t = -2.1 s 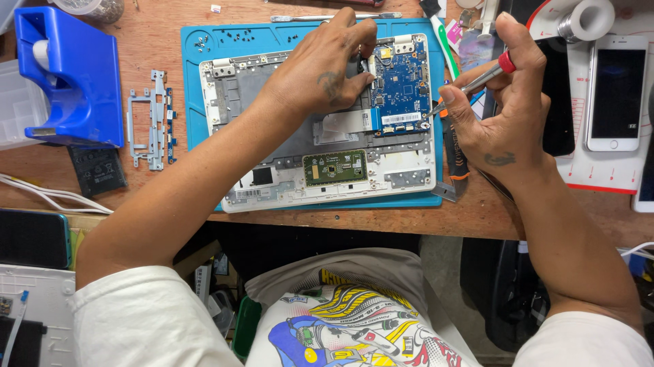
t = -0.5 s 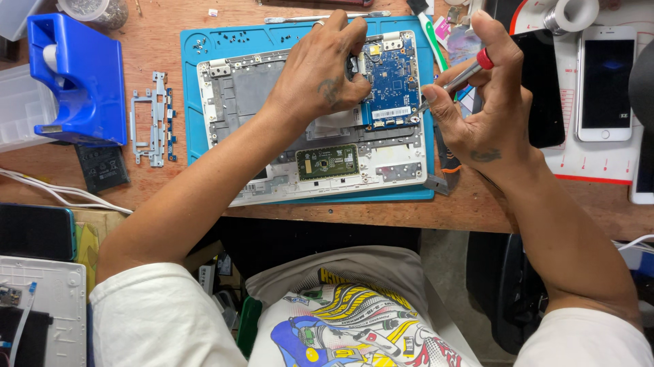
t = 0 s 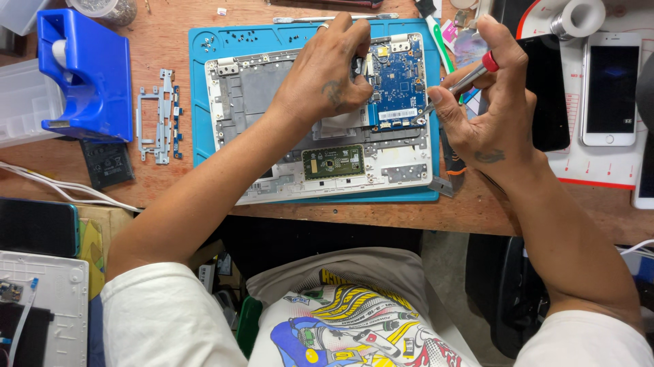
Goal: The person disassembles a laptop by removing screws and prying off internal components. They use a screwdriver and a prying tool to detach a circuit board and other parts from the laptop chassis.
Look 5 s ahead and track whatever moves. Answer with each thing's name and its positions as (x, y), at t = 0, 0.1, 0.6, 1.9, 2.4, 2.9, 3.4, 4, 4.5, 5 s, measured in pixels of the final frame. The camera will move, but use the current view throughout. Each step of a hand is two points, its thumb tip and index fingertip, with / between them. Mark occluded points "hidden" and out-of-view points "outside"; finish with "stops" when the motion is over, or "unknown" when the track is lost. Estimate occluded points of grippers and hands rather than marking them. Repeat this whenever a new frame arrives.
black laptop cable with connector: (358, 65) (358, 66) (356, 52) (357, 38) (357, 33) (379, 51) hidden hidden hidden (376, 60)
left hand: (361, 81)/(359, 53) (364, 81)/(358, 53) (369, 70)/(358, 40) (339, 30)/(340, 16) (352, 21)/(361, 10) (373, 56)/(383, 52) (376, 66)/(384, 51) (383, 55)/(395, 31) (383, 48)/(388, 41) (365, 63)/(385, 56)

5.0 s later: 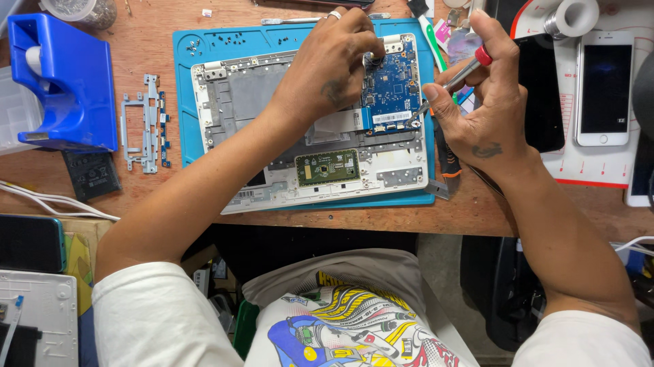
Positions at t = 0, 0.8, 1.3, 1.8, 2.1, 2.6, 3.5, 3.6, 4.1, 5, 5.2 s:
silver screwdriver with red cap: (457, 79) (505, 39) (459, 156) (458, 169) stops
dark metal tweezers: (491, 187) (491, 187) (491, 187) (491, 187) (504, 194) (466, 69) (418, 60) (415, 58) (416, 59) (416, 42) (409, 38)
left hand: (357, 63)/(377, 55) (370, 61)/(371, 51) (374, 56)/(376, 53) (366, 99)/(370, 76) (370, 94)/(375, 61) (375, 60)/(376, 54) (372, 64)/(369, 57) (372, 63)/(369, 57) stops
right hand: (425, 85)/(480, 27) (473, 63)/(519, 10) (445, 164)/(462, 115) (503, 207)/(522, 196) (522, 194)/(532, 193) (462, 70)/(462, 57) (415, 59)/(421, 48) (415, 59)/(420, 48) (414, 63)/(416, 50) (423, 42)/(423, 35) (420, 36)/(420, 29)

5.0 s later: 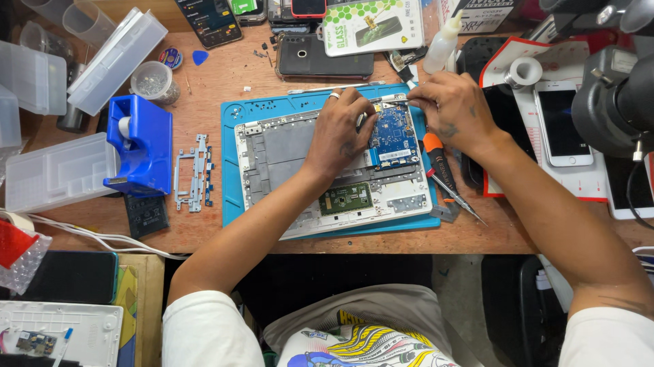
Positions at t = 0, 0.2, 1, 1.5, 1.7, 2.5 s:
dark metal tweezers: (406, 100) (402, 97) (403, 96) (407, 84) (413, 77) (434, 101)
left hand: (376, 118)/(370, 116) (378, 119)/(371, 117) (378, 120)/(372, 119) (382, 122)/(373, 113) (387, 130)/(373, 113) (352, 129)/(356, 130)
right hand: (413, 102)/(412, 97) (410, 98)/(409, 93) (408, 96)/(406, 90) (414, 84)/(412, 78) (423, 82)/(422, 75) (416, 105)/(419, 96)

